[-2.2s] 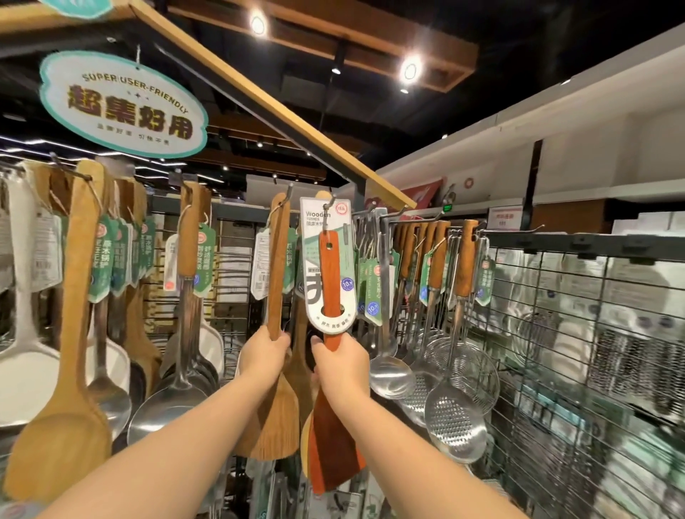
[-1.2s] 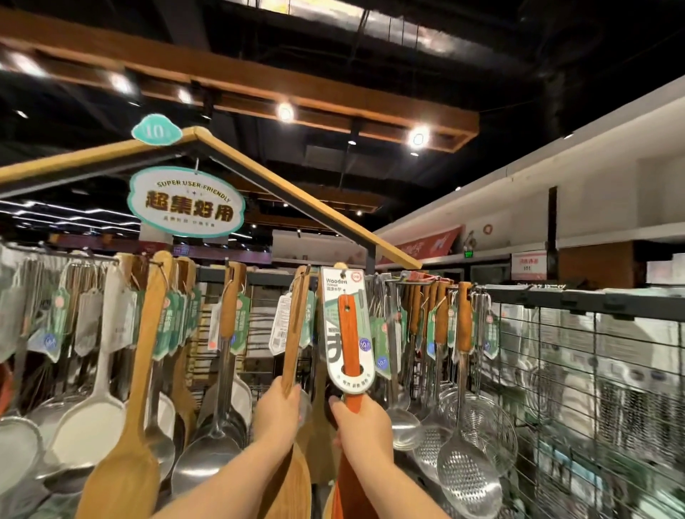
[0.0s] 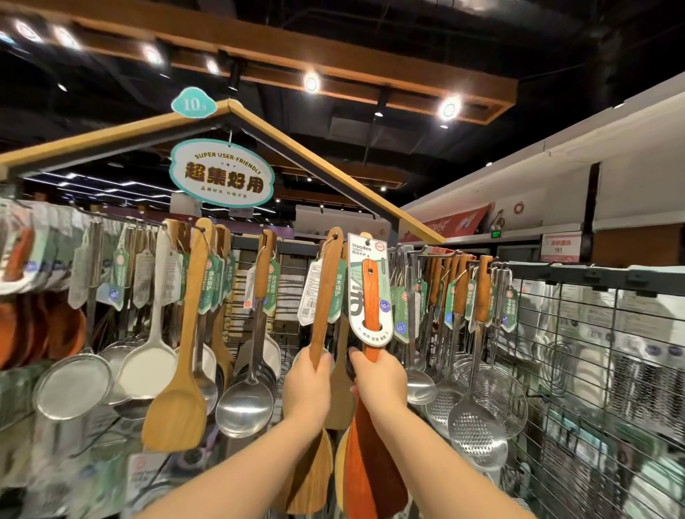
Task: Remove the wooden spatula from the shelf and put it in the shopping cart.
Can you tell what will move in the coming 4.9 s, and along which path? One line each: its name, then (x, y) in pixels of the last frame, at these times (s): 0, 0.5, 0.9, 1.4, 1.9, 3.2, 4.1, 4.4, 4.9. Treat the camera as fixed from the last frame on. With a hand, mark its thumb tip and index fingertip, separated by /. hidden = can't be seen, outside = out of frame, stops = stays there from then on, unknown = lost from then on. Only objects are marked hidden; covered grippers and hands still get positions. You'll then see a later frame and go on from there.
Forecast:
brown wooden spatula: (316, 369) (319, 362) (308, 376) outside hidden hidden hidden hidden hidden
red wooden spatula with card label: (372, 369) (390, 361) (389, 370) outside hidden hidden hidden hidden hidden
left hand: (324, 349)/(326, 355) (326, 343)/(323, 349) (317, 358)/(315, 361) outside unknown
right hand: (355, 349)/(353, 367) (371, 331)/(373, 352) (366, 346)/(369, 364) outside unknown

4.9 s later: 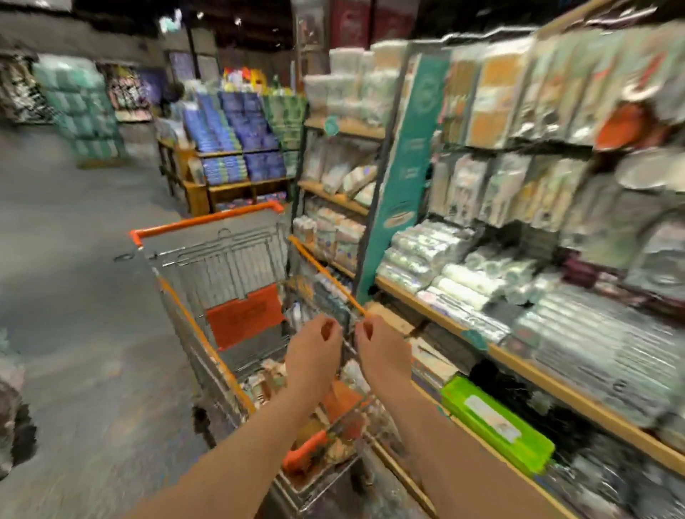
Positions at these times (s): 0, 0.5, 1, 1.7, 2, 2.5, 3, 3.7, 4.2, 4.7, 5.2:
left hand: (335, 322)/(337, 330) outside outside outside outside outside outside outside outside outside outside
right hand: (362, 320)/(360, 332) outside outside outside outside outside outside outside outside outside outside

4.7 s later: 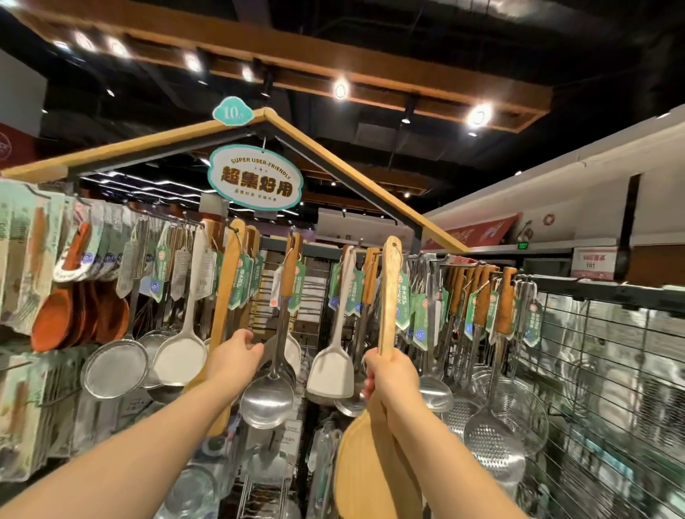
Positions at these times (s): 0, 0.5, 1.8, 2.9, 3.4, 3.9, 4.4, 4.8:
light bamboo spatulas: (385, 377) (357, 376) (300, 383) (280, 370) (279, 372) (221, 398) hidden hidden
light bamboo spatulas: (219, 330) (217, 330) (201, 340) (196, 338) (192, 334) (77, 383) hidden hidden
left hand: (259, 339)/(249, 331) (224, 338)/(201, 324) (212, 324)/(213, 332) (217, 319)/(213, 334) (214, 313)/(210, 328) (137, 351)/(121, 389) unknown
right hand: (370, 357)/(366, 360) (342, 361)/(338, 364) (285, 376)/(279, 380) (262, 376)/(255, 384) (261, 373)/(254, 383) (196, 393)/(188, 405) unknown

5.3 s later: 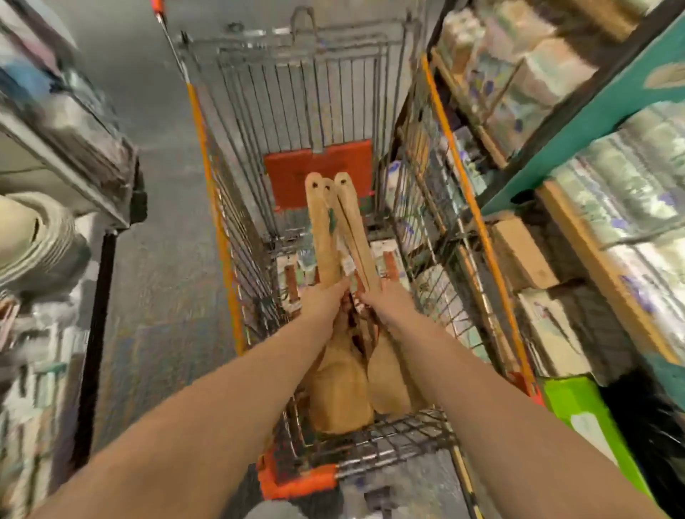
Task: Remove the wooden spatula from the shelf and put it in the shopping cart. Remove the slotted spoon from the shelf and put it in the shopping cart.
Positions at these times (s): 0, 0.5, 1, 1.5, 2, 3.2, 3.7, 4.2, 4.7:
light bamboo spatulas: (374, 294) (366, 340) (363, 332) stops
light bamboo spatulas: (332, 300) (327, 345) (331, 338) (323, 316) stops
left hand: (349, 276)/(347, 289) (341, 334)/(324, 333) (348, 343)/(324, 329) (332, 330)/(332, 319) outside unknown
right hand: (355, 291)/(359, 293) (365, 341)/(366, 343) (361, 346)/(365, 324) (368, 340)/(370, 331) outside unknown

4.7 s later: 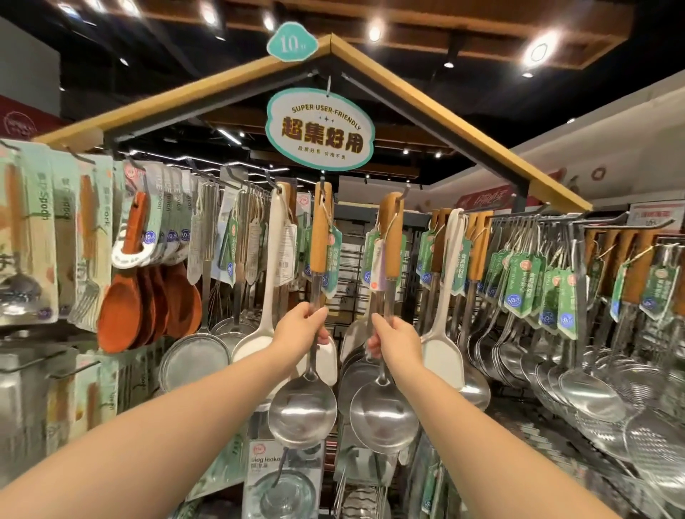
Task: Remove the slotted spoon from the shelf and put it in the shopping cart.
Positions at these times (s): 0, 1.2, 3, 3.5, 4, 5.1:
steel ladle with wooden handle: (314, 316) (181, 488) hidden hidden hidden hidden
steel ladle with wooden handle: (387, 321) (321, 453) hidden hidden hidden hidden
left hand: (323, 308)/(321, 321) (235, 428)/(232, 460) unknown
right hand: (374, 317)/(370, 330) (301, 407)/(300, 459) unknown

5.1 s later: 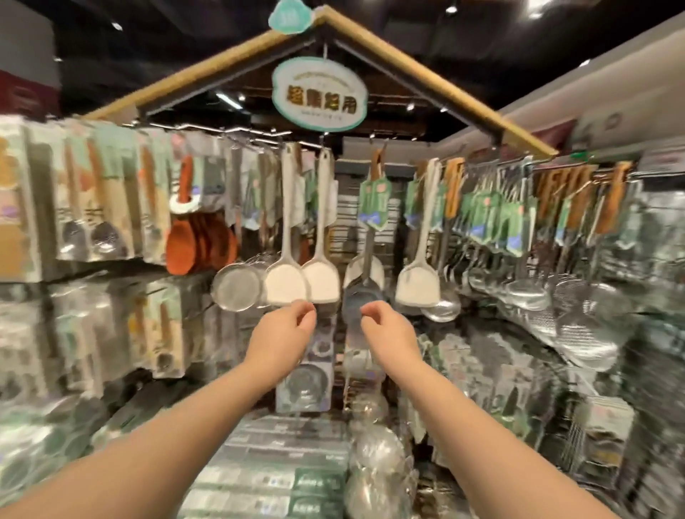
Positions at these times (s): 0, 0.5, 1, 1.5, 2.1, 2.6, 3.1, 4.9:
steel turners with wooden handles: (368, 244) (368, 244) (366, 242) (377, 247) (376, 242) (378, 251) (347, 351) hidden
left hand: (310, 308)/(315, 307) (327, 252)/(324, 240) (349, 263)/(340, 243) (371, 270)/(361, 256) (374, 290)/(377, 292) (373, 293)/(383, 300) (346, 369)/(350, 373) unknown
right hand: (366, 316)/(360, 308) (373, 262)/(384, 257) (356, 250)/(360, 251) (364, 250)/(361, 256) (364, 258)/(359, 257) (368, 251)/(363, 253) (335, 305)/(320, 313) unknown

